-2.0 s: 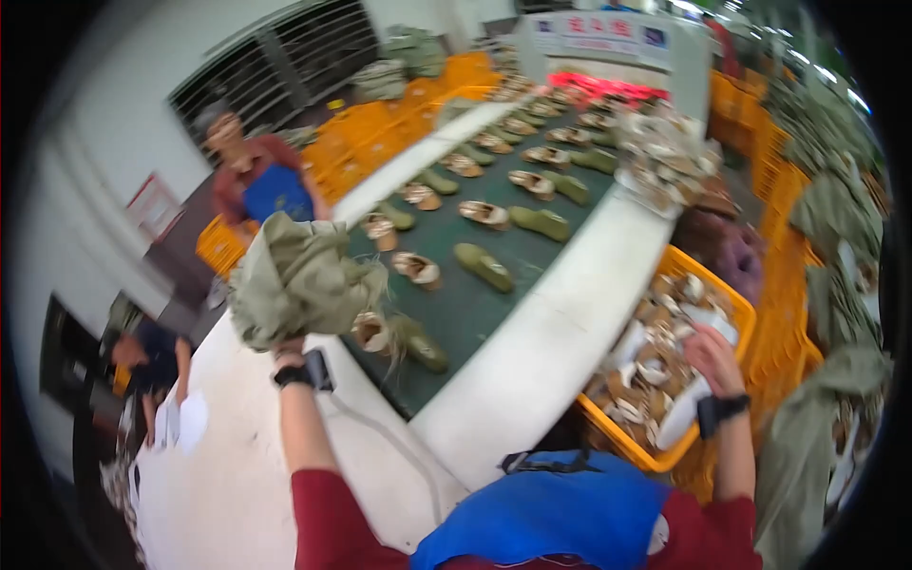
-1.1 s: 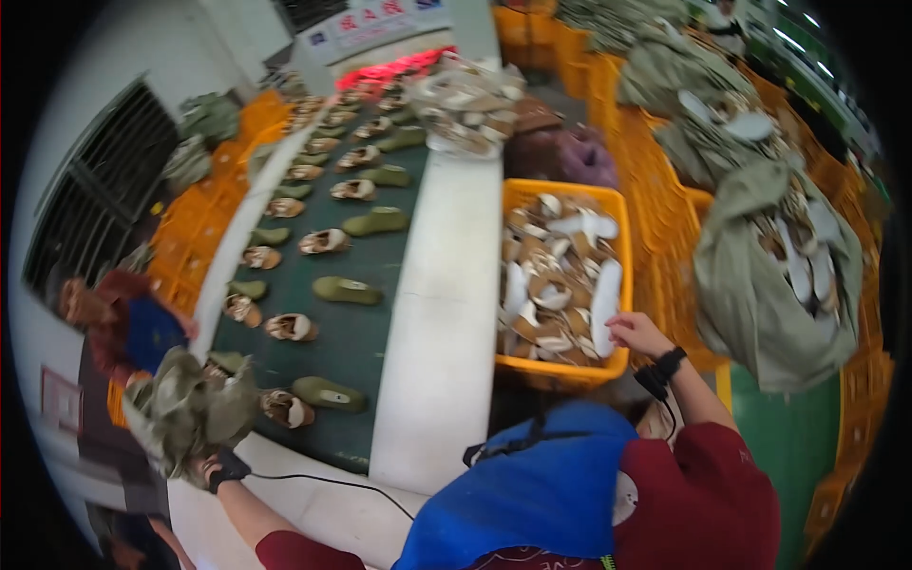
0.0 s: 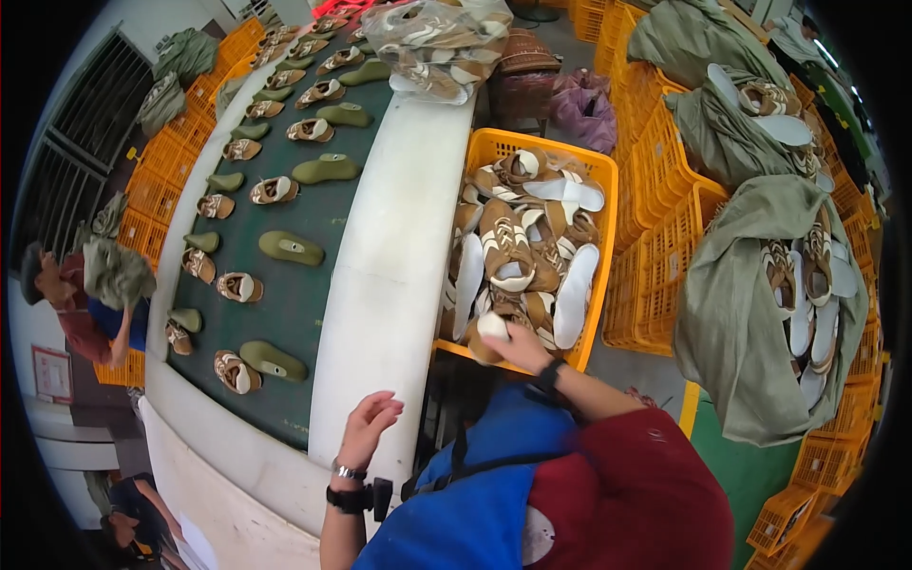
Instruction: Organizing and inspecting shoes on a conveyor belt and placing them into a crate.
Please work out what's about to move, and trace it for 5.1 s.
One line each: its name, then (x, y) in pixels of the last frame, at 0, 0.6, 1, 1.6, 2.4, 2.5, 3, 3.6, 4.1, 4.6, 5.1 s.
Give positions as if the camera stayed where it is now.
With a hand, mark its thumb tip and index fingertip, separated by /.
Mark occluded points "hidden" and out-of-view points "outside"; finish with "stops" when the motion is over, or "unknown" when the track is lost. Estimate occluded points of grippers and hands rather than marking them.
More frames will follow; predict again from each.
brown sneaker with white stripes: (494, 328) (413, 371) (384, 345) (345, 406) (337, 432) (338, 433) (314, 477) stops
brown sneaker with white stripes: hidden hidden hidden (575, 233) (378, 290) (358, 315) (345, 412) (341, 425) (330, 457) (314, 448) (314, 448)
brown sneaker with white stripes: (504, 245) (504, 245) (504, 245) (504, 245) (504, 245) (504, 245) (511, 252) (374, 313) (343, 419) stops
brown sneaker with white stripes: hidden hidden hidden hidden hidden hidden hidden hidden (475, 279) (478, 308) (469, 358)
left hand: (390, 408)/(390, 391) (371, 314)/(399, 306) (296, 382)/(269, 363) (382, 448)/(364, 438) (385, 454)/(357, 438) (387, 453)/(358, 436) (383, 456)/(369, 439) (390, 461)/(370, 459) (379, 497)/(352, 485) (393, 454)/(368, 434) (415, 412)/(413, 383)
right hand: (484, 346)/(490, 336) (476, 445)/(472, 426) (425, 406)/(416, 392) (573, 265)/(583, 261) (411, 387)/(398, 378) (407, 403)/(394, 398) (520, 291)/(521, 284) (432, 369)/(431, 360) (437, 335)/(424, 323) (501, 297)/(499, 288) (527, 303)/(514, 287)

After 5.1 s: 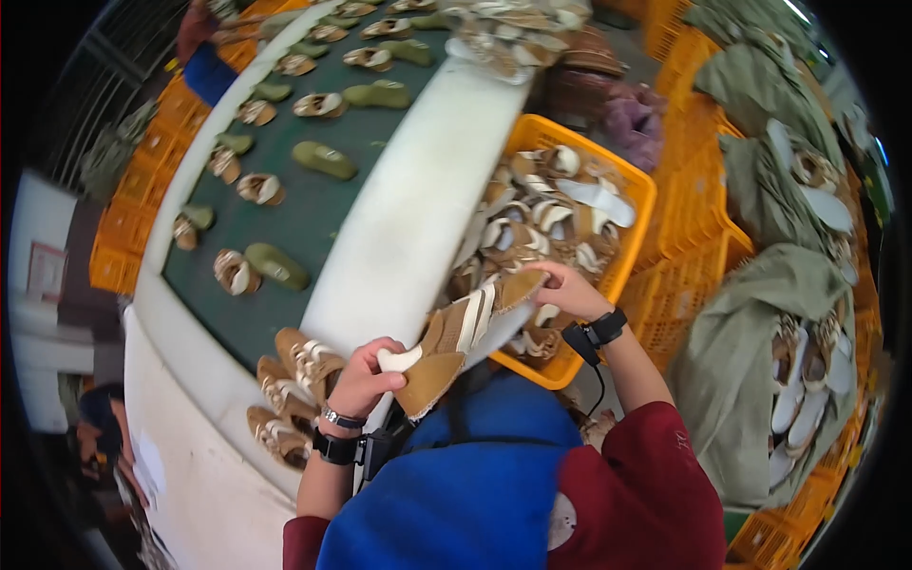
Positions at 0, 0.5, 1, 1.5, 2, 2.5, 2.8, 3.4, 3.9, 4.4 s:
brown sneaker with white stripes: (463, 335) (270, 426) stops
brown sneaker with white stripes: hidden (514, 312) (522, 316) (416, 302) (377, 262) stops
brown sneaker with white stripes: hidden hidden hidden hidden hidden (509, 268) (419, 351) (285, 415) (286, 408) (283, 406)
brown sneaker with white stripes: hidden hidden hidden hidden hidden hidden hidden (488, 294) (479, 301) (510, 295)
left hand: (394, 376)/(400, 345) (313, 450)/(298, 443) (350, 392)/(340, 379) (411, 328)/(402, 300) (351, 373)/(343, 356) (377, 384)/(373, 365) (397, 333)/(417, 323) (266, 422)/(257, 413) (271, 416)/(242, 405) (408, 367)/(390, 330)
right hand: (535, 297)/(526, 277) (523, 324)/(524, 311) (528, 304)/(540, 301) (458, 386)/(438, 389) (486, 239)/(472, 233) (515, 304)/(512, 300) (477, 382)/(473, 375) (513, 298)/(510, 290) (484, 311)/(491, 308) (533, 327)/(521, 327)

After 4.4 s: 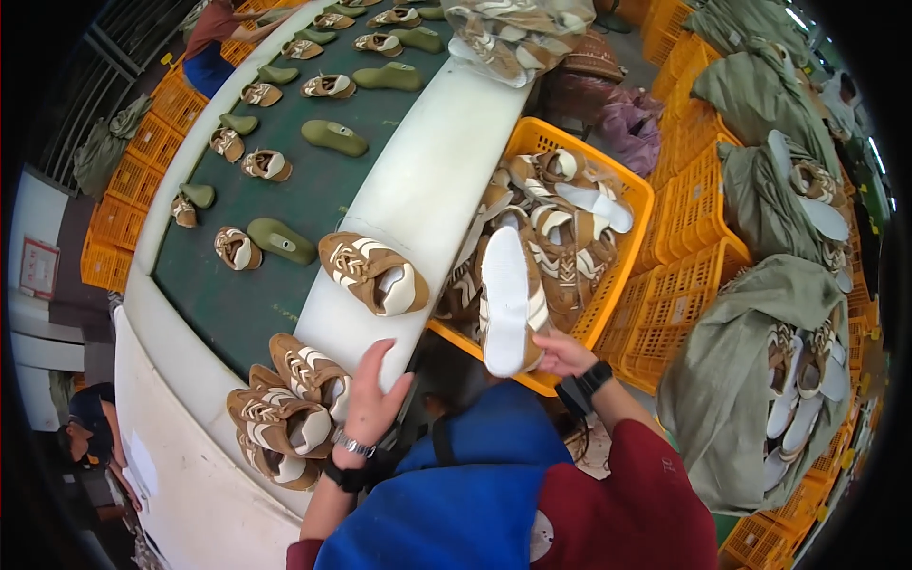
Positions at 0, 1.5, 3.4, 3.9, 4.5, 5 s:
brown sneaker with white stripes: (311, 373) (310, 385) (159, 319) stops
brown sneaker with white stripes: (275, 460) (255, 472) hidden hidden hidden hidden
brown sneaker with white stripes: (282, 420) (288, 434) (168, 330) stops
brown sneaker with white stripes: (510, 302) (304, 375) (150, 308) stops
brown sneaker with white stripes: hidden hidden hidden (520, 250) (522, 239) (516, 294)
left hand: (409, 378)/(389, 341) (282, 457)/(265, 453) (215, 523)/(199, 495) outside (478, 539)/(568, 548) (364, 397)/(344, 326)
right hand: (532, 334)/(521, 334) (331, 408)/(338, 386) (262, 351)/(265, 346) (590, 304)/(584, 304) (522, 252)/(521, 241) (538, 297)/(533, 298)

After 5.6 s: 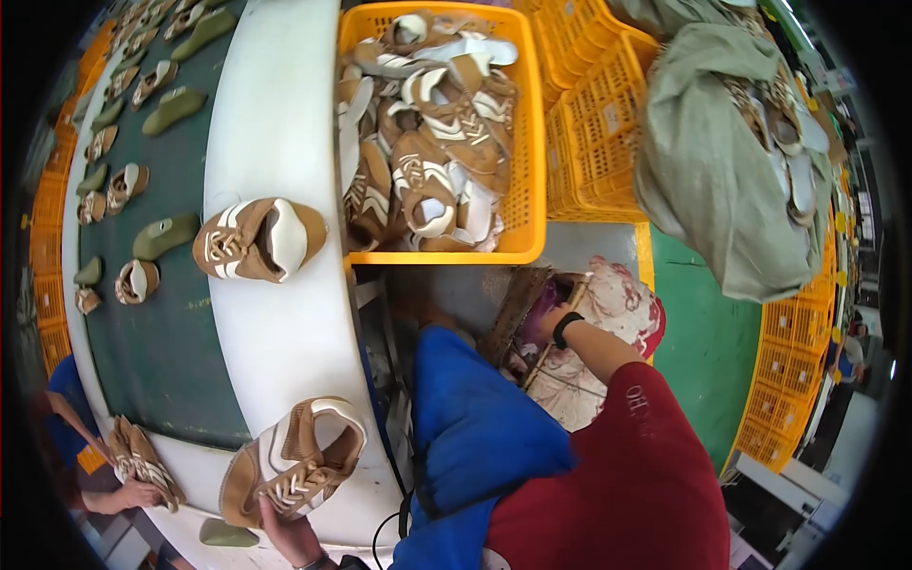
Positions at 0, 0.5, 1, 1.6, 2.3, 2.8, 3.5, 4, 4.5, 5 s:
brown sneaker with white stripes: (259, 239) (259, 239) (259, 239) (238, 248) stops
brown sneaker with white stripes: (292, 463) (245, 436) (272, 408) (256, 363) (267, 381) stops
left hand: (256, 503)/(262, 479) (218, 485)/(222, 465) (245, 423)/(252, 410) (290, 368)/(241, 390) (385, 465)/(341, 451) (394, 458)/(399, 447) (421, 464)/(426, 454) (423, 442)/(424, 429) (410, 446)/(402, 426) (395, 480)/(381, 460)
right hand: (545, 334)/(547, 331) (527, 355)/(527, 351) (486, 314)/(490, 311) (282, 265)/(248, 251) (380, 303)/(360, 297) (474, 273)/(486, 285) (498, 287)/(510, 295) (437, 307)/(449, 308) (444, 52)/(438, 45) (419, 315)/(402, 314)

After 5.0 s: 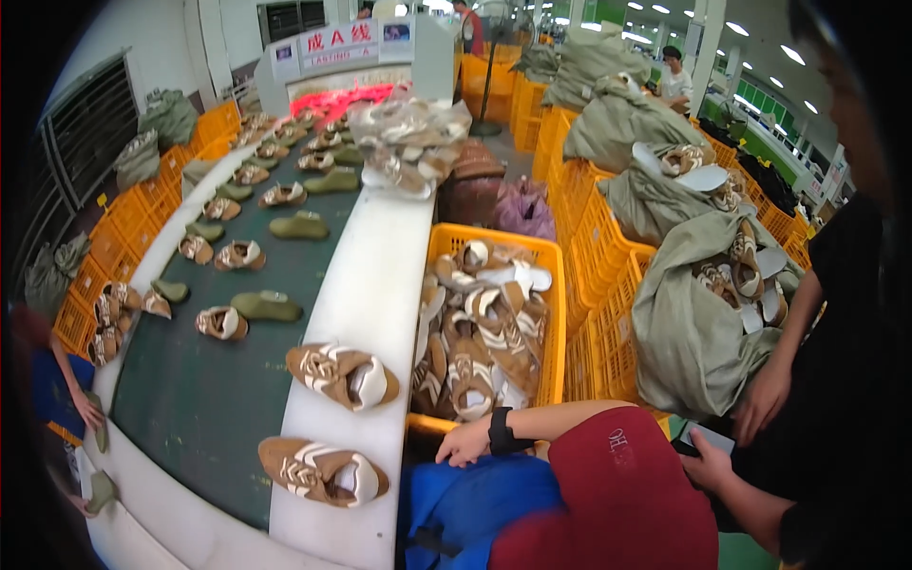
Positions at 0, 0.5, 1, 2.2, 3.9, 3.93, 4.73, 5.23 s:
brown sneaker with white stripes: (502, 336) (502, 336) (490, 316) (267, 509) (317, 511) (300, 511) stops
brown sneaker with white stripes: hidden hidden hidden hidden (465, 346) (464, 345) (374, 451) (322, 385)
left hand: outside/(391, 567) outside/(380, 566) (390, 517)/(391, 494) (292, 546)/(238, 522) (311, 534)/(279, 512) (316, 529)/(282, 505) (298, 528)/(294, 533) outside
right hand: (455, 465)/(440, 465) (527, 305)/(532, 296) (492, 305)/(500, 308) (288, 536)/(247, 520) (498, 297)/(480, 306) (497, 295)/(478, 305) (392, 386)/(366, 360) (382, 307)/(347, 328)

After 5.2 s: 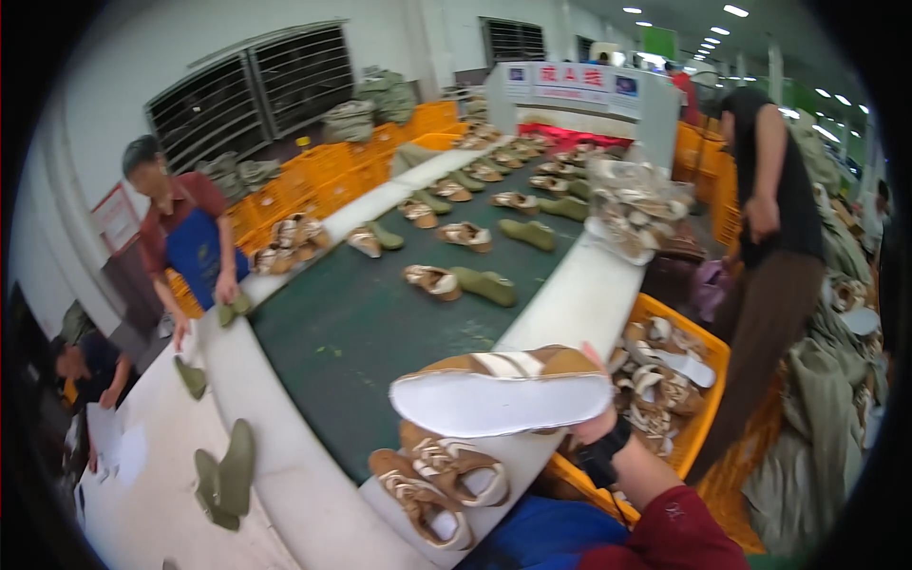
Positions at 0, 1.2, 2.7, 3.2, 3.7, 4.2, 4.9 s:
brown sneaker with white stripes: hidden (522, 351) (517, 371) stops
green shoe last: (237, 466) (237, 466) (345, 396) (373, 368) (381, 366) stops
left hand: outside (345, 523)/(333, 496) (341, 409)/(332, 416) (389, 374)/(367, 370) (566, 506)/(565, 495) (445, 470)/(442, 452) (480, 466)/(474, 442)
right hand: (589, 349)/(555, 355) (551, 381)/(547, 373) (493, 362)/(491, 367) (514, 333)/(512, 339) (451, 340)/(447, 345) (421, 187)/(415, 181) (548, 381)/(534, 359)

